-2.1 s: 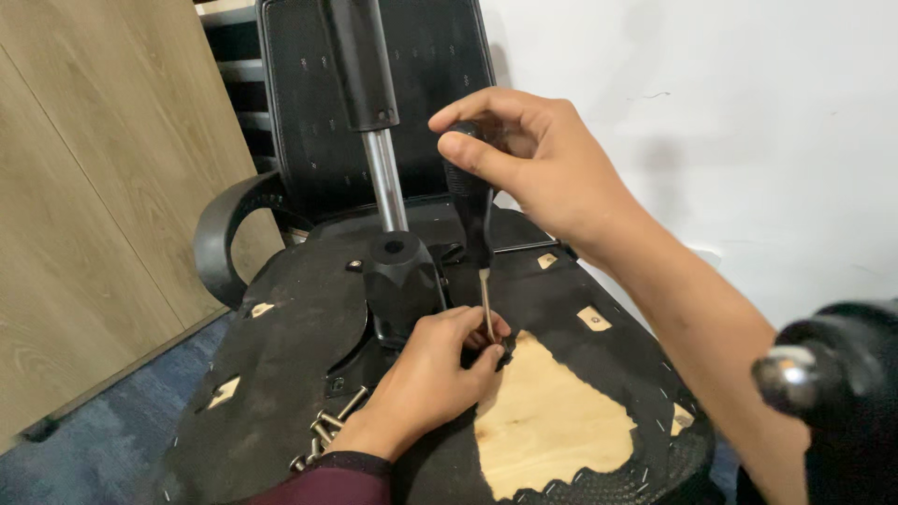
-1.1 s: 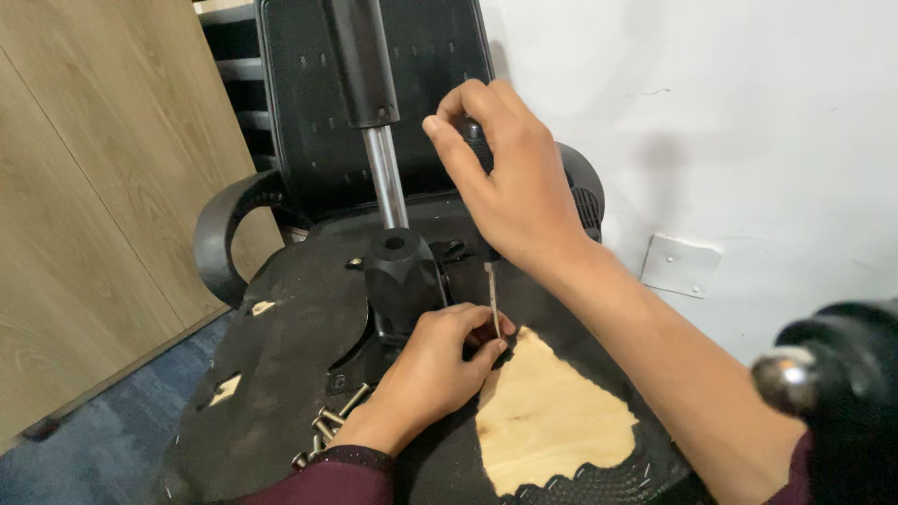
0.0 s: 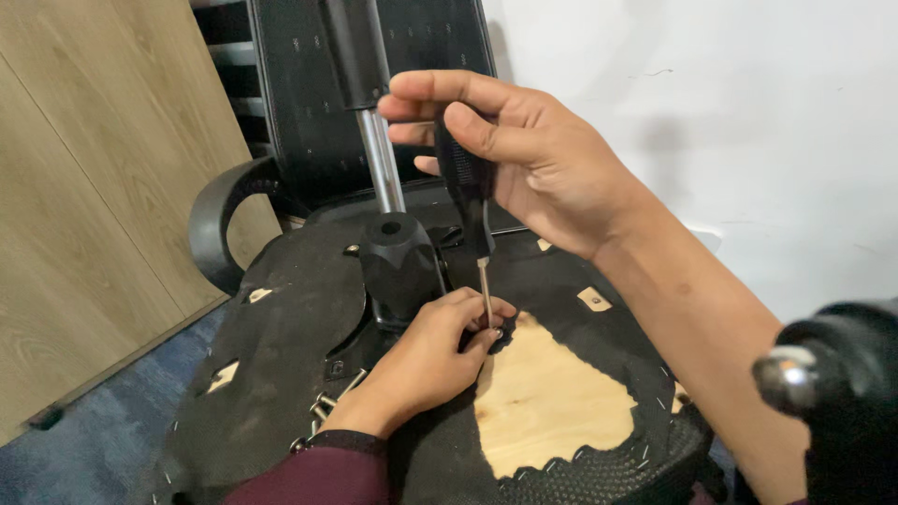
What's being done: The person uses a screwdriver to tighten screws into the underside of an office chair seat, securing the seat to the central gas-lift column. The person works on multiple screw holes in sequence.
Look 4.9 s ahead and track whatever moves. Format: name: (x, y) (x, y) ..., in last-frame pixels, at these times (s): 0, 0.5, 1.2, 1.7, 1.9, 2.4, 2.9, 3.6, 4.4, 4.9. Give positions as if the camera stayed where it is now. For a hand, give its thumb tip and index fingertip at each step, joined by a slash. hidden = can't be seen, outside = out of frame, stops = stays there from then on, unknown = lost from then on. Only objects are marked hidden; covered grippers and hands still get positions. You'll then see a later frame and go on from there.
black-handled screwdriver: (474, 224) (472, 225) (477, 228) (488, 221) (482, 221) (493, 216) (484, 222) (481, 218) (490, 215) (491, 216)
left hand: (495, 333)/(502, 320) (498, 295)/(498, 284) (486, 294)/(502, 296) (499, 274)/(484, 276) (495, 271)/(488, 279) (506, 270)/(488, 230) (491, 266)/(495, 247) (492, 260)/(494, 209) (495, 269)/(478, 226) (505, 280)/(495, 270)
right hand: (453, 116)/(406, 93) (443, 116)/(408, 101) (470, 106)/(417, 110) (525, 111)/(480, 98) (498, 119)/(459, 91) (451, 165)/(484, 99) (478, 134)/(428, 110) (435, 159)/(435, 116) (459, 171)/(475, 93) (444, 157)/(499, 98)

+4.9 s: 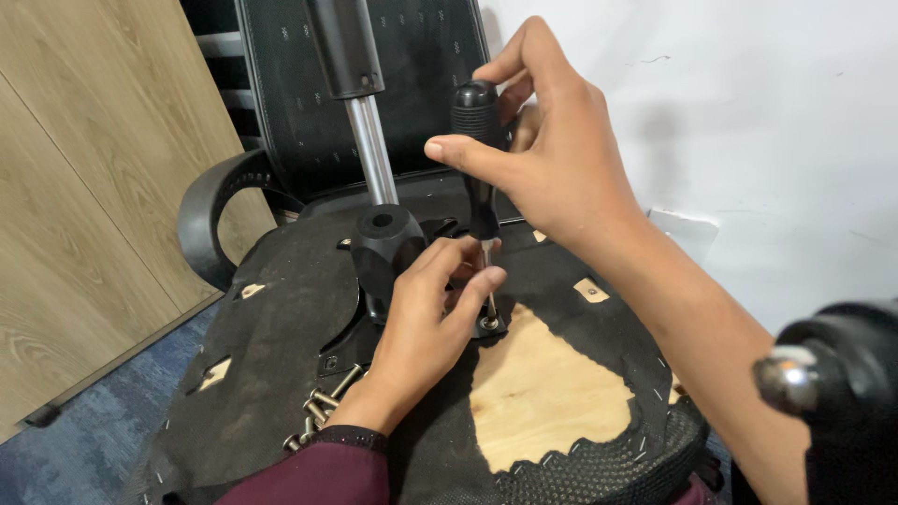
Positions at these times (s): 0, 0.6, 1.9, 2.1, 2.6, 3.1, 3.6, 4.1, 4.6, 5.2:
left hand: (497, 271)/(487, 262) (487, 270)/(496, 254) (494, 283)/(493, 278) (482, 283)/(498, 272) (496, 274)/(477, 280) (492, 276)/(491, 265) (485, 274)/(491, 266) (486, 279)/(493, 264) (487, 283)/(493, 275) (485, 283)/(496, 272)
right hand: (431, 146)/(487, 84) (464, 144)/(438, 79) (447, 160)/(464, 86) (451, 152)/(430, 78) (424, 163)/(439, 92) (441, 162)/(435, 107) (474, 138)/(452, 76) (438, 141)/(483, 81) (462, 157)/(439, 79) (481, 140)/(449, 91)

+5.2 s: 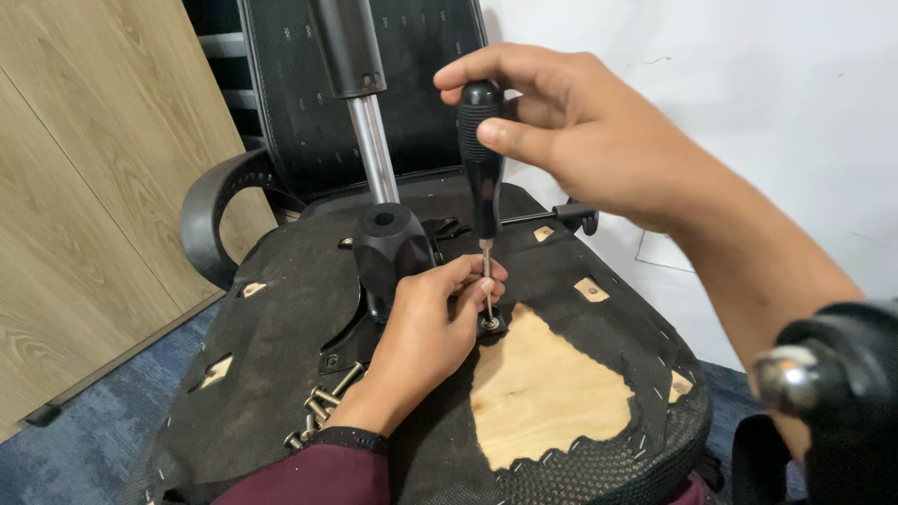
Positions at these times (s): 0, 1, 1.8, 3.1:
left hand: (488, 283)/(498, 272) (491, 281)/(502, 274) (486, 263)/(488, 249) (493, 273)/(500, 262)
right hand: (485, 141)/(454, 92) (453, 139)/(486, 89) (429, 164)/(475, 84) (440, 161)/(477, 99)

